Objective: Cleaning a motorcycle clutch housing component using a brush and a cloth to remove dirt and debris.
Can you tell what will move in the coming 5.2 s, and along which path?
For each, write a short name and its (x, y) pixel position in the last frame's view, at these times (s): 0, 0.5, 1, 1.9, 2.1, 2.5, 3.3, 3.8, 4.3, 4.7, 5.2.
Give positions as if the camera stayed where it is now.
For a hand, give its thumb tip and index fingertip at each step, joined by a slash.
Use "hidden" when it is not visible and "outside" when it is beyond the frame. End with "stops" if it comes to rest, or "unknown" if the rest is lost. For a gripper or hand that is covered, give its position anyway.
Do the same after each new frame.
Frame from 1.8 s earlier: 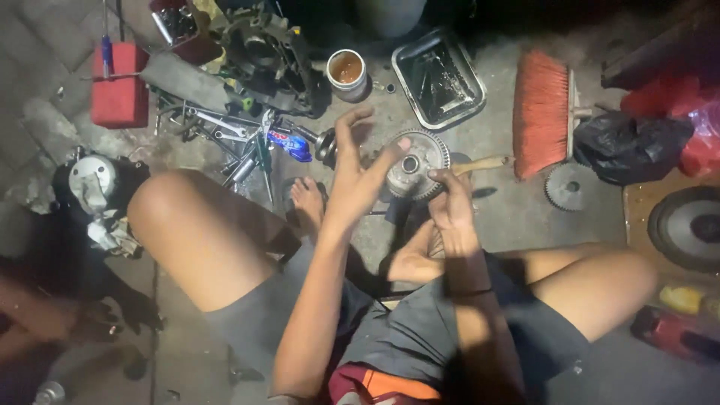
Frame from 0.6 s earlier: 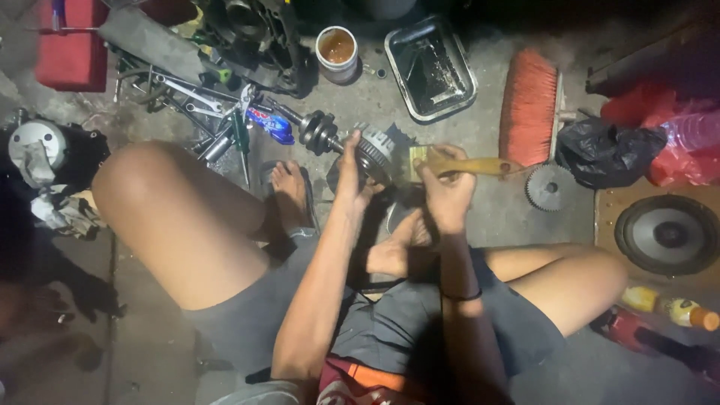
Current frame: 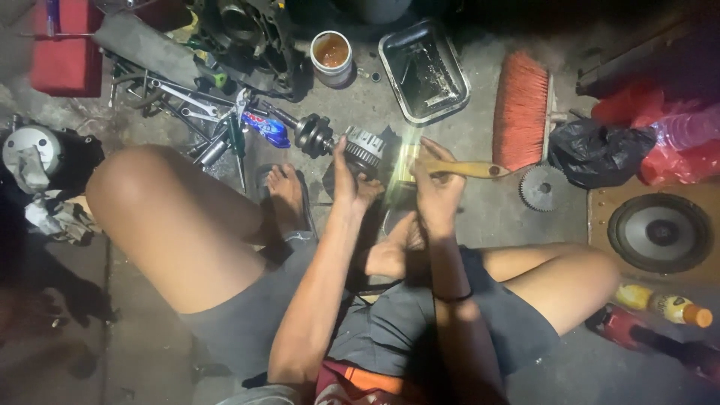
left hand: (342, 129)/(346, 148) (345, 134)/(352, 150) (349, 135)/(354, 149) (348, 128)/(357, 145) (337, 127)/(356, 143) (345, 127)/(357, 141) (351, 135)/(359, 149) (349, 134)/(360, 144) (341, 134)/(356, 137) (351, 137)/(360, 143) (339, 136)/(354, 140)
right hand: (407, 160)/(424, 139) (411, 159)/(429, 139) (420, 159)/(435, 140) (411, 157)/(427, 136) (424, 156)/(437, 140) (419, 156)/(435, 137) (407, 159)/(424, 138) (423, 163)/(436, 144) (422, 167)/(432, 147) (407, 162)/(423, 142) (417, 163)/(432, 143)

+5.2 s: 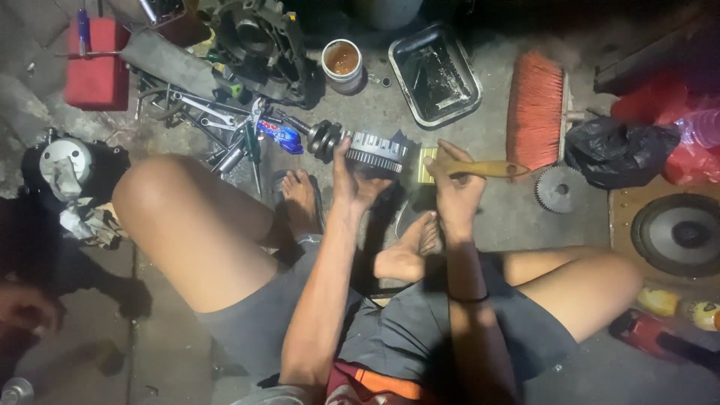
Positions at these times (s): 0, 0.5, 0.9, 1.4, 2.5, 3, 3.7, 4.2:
round metal clutch housing with gear teeth: (376, 152) (370, 152) (366, 151) (376, 150) (385, 188) (377, 180) (371, 174) (377, 178)
paintbrush with wooden handle: (459, 168) (461, 164) (452, 171) (445, 167) (440, 181) (439, 171) stops
left hand: (348, 138)/(363, 142) (342, 135)/(364, 141) (338, 134)/(364, 139) (355, 128)/(353, 139) (336, 140)/(370, 144) (339, 161)/(365, 153) (329, 154)/(356, 148) (340, 156)/(360, 158)
right hand: (425, 163)/(440, 144) (428, 161)/(441, 143) (414, 160)/(432, 142) (419, 151)/(428, 136) (418, 189)/(416, 169) (417, 173)/(417, 164) (434, 157)/(445, 145) (422, 161)/(439, 142)

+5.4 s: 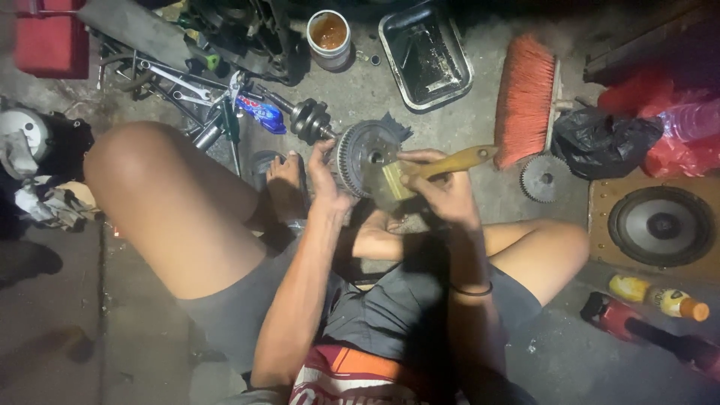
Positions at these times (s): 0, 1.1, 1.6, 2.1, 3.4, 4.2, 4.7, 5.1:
paintbrush with wooden handle: (428, 171) (436, 153) (418, 175) (410, 184) (416, 155) (387, 173) (375, 183) (412, 162)
right hand: (398, 182)/(399, 161) (407, 153)/(415, 136) (396, 164)/(393, 152) (382, 169)/(375, 161) (374, 173)/(377, 165) (384, 207)/(396, 200) (377, 213)/(376, 201) (387, 190)/(386, 171)

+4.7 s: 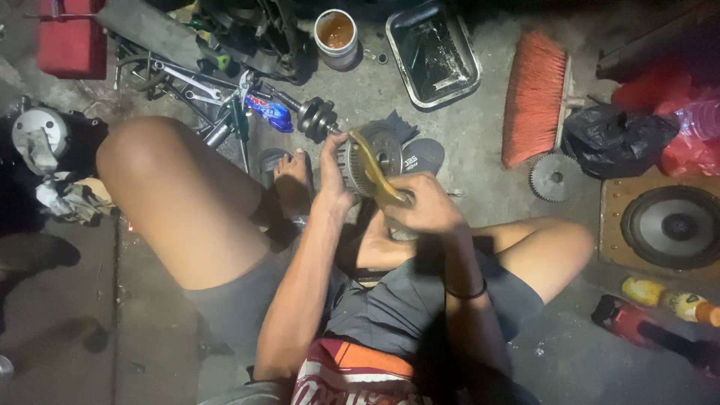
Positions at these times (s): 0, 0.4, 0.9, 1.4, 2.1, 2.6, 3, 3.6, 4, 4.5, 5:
paintbrush with wooden handle: (379, 180) (415, 159) (463, 138) (423, 166) (426, 159) (419, 154) (418, 146) (419, 162) (409, 158) (448, 144) (442, 146)
left hand: (346, 129)/(356, 139) (346, 132)/(357, 141) (345, 129)/(359, 139) (350, 132)/(363, 142) (356, 135)/(369, 140) (345, 134)/(359, 140) (344, 137)/(357, 145) (333, 132)/(349, 137) (337, 129)/(356, 134) (331, 125)/(358, 131) (331, 122)/(365, 129)
right hand: (381, 210)/(380, 198) (391, 187)/(389, 168) (426, 150)/(438, 141) (388, 163)/(398, 148) (382, 162)/(399, 155) (381, 173)/(389, 168) (373, 158)/(381, 155) (385, 184)/(393, 177) (369, 178)/(378, 172) (410, 156)/(421, 160) (412, 165)/(420, 155)

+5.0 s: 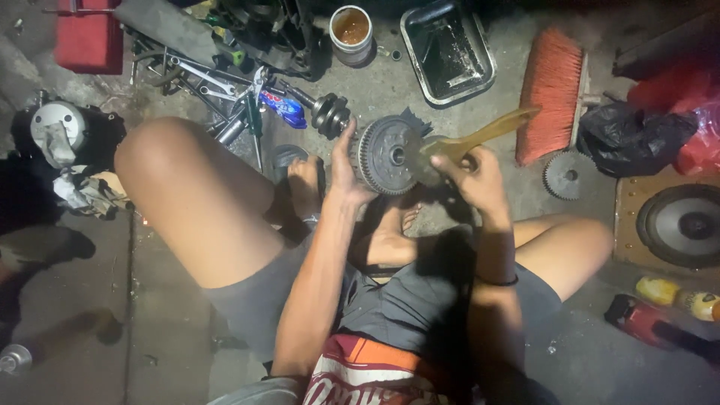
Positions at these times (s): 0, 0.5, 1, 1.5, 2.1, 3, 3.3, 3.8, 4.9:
paintbrush with wooden handle: (464, 144) (476, 136) (472, 143) (448, 144) (432, 153) (444, 148) (446, 146) (429, 159) (442, 151)
left hand: (352, 118)/(385, 125) (360, 120)/(381, 131) (355, 121)/(379, 131) (369, 121)/(392, 130) (366, 125)/(390, 126) (364, 126)/(378, 133) (365, 130)/(379, 137) (357, 126)/(372, 132) (360, 120)/(385, 124)
right hand: (432, 163)/(440, 153) (444, 154)/(451, 149) (440, 155)/(448, 147) (418, 151)/(428, 138) (398, 166)/(407, 156) (404, 160)/(411, 153) (407, 161)/(414, 158) (396, 180)/(402, 167) (405, 174)/(413, 165)

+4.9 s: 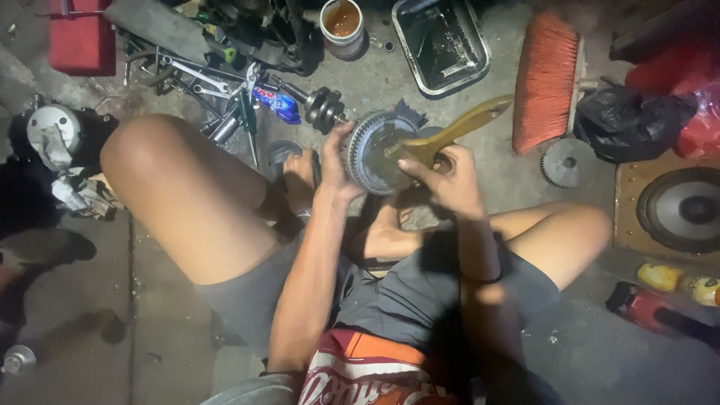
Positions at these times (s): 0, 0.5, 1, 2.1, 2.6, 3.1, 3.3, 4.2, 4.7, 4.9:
round metal clutch housing with gear teeth: (381, 152) (391, 147) (388, 151) (399, 152) (382, 154) (384, 150) (382, 149) (394, 140) stops
paintbrush with wooden handle: (436, 142) (438, 135) (441, 137) (466, 128) (475, 129) (459, 134) (445, 133) (448, 132) (443, 128) (463, 124)
left hand: (352, 112)/(377, 115) (353, 122)/(384, 125) (356, 107)/(389, 116) (402, 126)/(373, 121) (366, 116)/(359, 147) (361, 114)/(359, 142) (362, 112)/(360, 141) (385, 132)/(364, 113) (383, 150)/(371, 130) (390, 155)/(375, 132)
right hand: (399, 166)/(407, 157) (401, 147)/(414, 147) (406, 145)/(419, 145) (446, 134)/(451, 124) (429, 132)/(443, 129) (415, 137)/(426, 136) (411, 139)/(423, 138) (413, 138)/(426, 134) (410, 143)/(422, 139) (420, 138)/(430, 136)

